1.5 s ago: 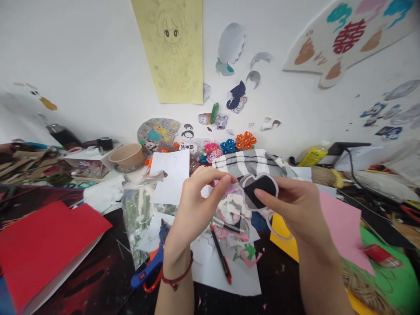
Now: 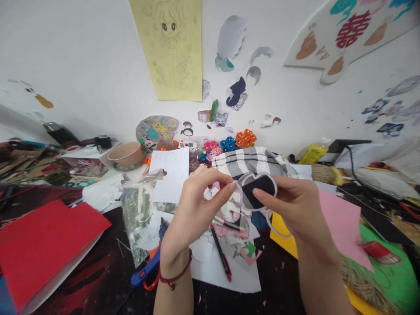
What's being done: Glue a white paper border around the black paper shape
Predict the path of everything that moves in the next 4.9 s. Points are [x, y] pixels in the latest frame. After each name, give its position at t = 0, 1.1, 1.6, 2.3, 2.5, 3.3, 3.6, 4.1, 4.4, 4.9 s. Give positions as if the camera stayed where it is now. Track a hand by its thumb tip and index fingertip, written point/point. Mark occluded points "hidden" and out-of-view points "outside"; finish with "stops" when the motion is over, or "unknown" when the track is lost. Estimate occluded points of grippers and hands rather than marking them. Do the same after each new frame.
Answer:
black paper shape with white border: [259, 191] [260, 190] [259, 197] [261, 199] [262, 200] [269, 198] [267, 199] [265, 199] [267, 199] [263, 191]
left hand: [234, 184]/[233, 193] [235, 180]/[236, 188] [240, 187]/[239, 195] [243, 188]/[241, 192] [243, 187]/[242, 192] [244, 180]/[246, 189] [247, 184]/[249, 191] [248, 184]/[247, 191] [249, 185]/[248, 190] [248, 179]/[250, 176]
right hand: [251, 191]/[254, 194] [252, 190]/[254, 193] [248, 186]/[247, 188] [247, 186]/[248, 190] [248, 185]/[249, 189] [256, 183]/[256, 189] [256, 182]/[254, 188] [252, 187]/[252, 187] [256, 184]/[254, 188] [249, 189]/[251, 195]

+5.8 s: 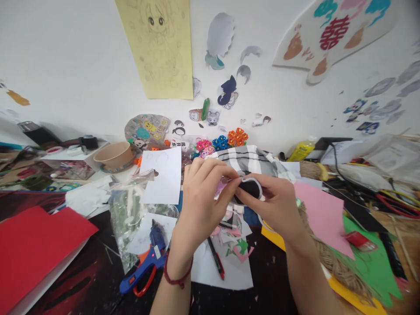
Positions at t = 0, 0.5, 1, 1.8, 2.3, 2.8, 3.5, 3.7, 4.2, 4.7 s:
black paper shape with white border: [248, 190] [245, 192] [244, 193] [243, 194] [243, 195] [245, 196] [248, 200] [248, 201] [248, 207] [247, 230]
left hand: [237, 179]/[237, 180] [235, 176]/[235, 179] [235, 177]/[235, 178] [236, 176]/[235, 179] [238, 178]/[239, 183] [239, 177]/[240, 183] [235, 181]/[238, 184] [232, 180]/[240, 187] [234, 187]/[240, 189] [236, 212]/[240, 215]
right hand: [235, 187]/[239, 196] [235, 187]/[240, 199] [242, 182]/[248, 201] [242, 183]/[244, 199] [240, 186]/[235, 193] [244, 184]/[244, 200] [246, 185]/[250, 203] [246, 186]/[250, 203] [248, 191]/[253, 209] [248, 208]/[260, 231]

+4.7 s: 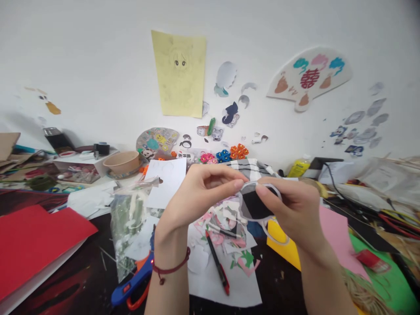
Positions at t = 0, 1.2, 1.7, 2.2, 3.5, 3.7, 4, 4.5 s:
black paper shape with white border: [257, 201] [255, 207] [247, 208] [250, 200] [244, 202] [246, 201] [246, 203] [245, 205]
left hand: [247, 183]/[251, 186] [248, 178]/[252, 186] [245, 192]/[247, 197] [252, 185]/[249, 186] [253, 184]/[250, 185] [254, 180]/[254, 184] [253, 179]/[255, 182] [253, 182]/[256, 187]
right hand: [256, 186]/[267, 207] [260, 188]/[260, 198] [254, 192]/[254, 200] [261, 184]/[260, 191] [253, 187]/[253, 192] stops

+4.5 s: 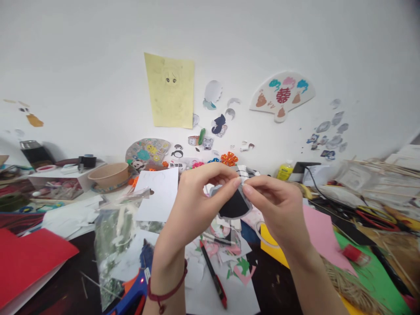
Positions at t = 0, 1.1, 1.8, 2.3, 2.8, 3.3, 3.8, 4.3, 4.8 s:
left hand: [240, 181]/[242, 185] [239, 190]/[241, 196] [241, 193]/[242, 199] [238, 193]/[243, 196] [237, 193]/[240, 196] stops
right hand: [243, 187]/[241, 190] [246, 195]/[245, 202] [245, 198]/[244, 203] [246, 196]/[244, 201] [244, 197]/[242, 202] stops

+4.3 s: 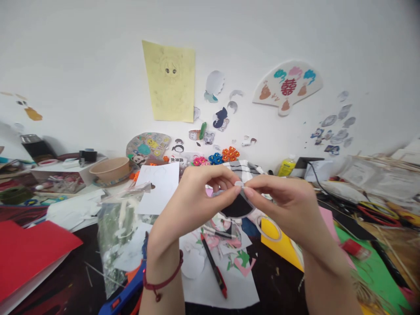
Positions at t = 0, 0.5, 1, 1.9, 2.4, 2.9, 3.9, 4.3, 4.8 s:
black paper shape with white border: [236, 204] [235, 204] [234, 203] [236, 204] [233, 203] [228, 200] [237, 184] [237, 185] [218, 203]
left hand: [241, 187]/[242, 190] [240, 188]/[241, 192] [239, 188]/[240, 192] [243, 183]/[244, 190] [242, 181]/[241, 188] [238, 178]/[236, 184] [245, 175]/[252, 172] [254, 181]/[264, 181] [138, 250]/[145, 243]
right hand: [244, 190]/[242, 197] [244, 190]/[243, 198] [243, 191]/[242, 197] [244, 191]/[243, 197] [242, 190]/[239, 192] [241, 188]/[238, 190] [257, 180]/[256, 189] [259, 183]/[255, 187] [237, 197]/[236, 203]

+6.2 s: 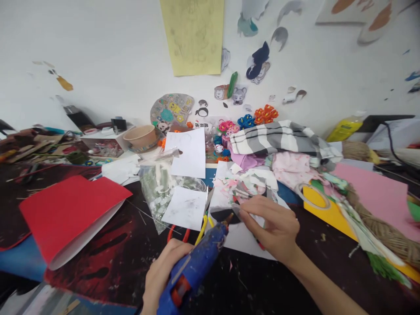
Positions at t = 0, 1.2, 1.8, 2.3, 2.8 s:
blue hot glue gun: [194, 267] [201, 269] stops
left hand: [186, 270]/[201, 245] [199, 271]/[199, 262] [198, 265]/[197, 260] [197, 264]/[199, 264] [194, 262]/[194, 263]

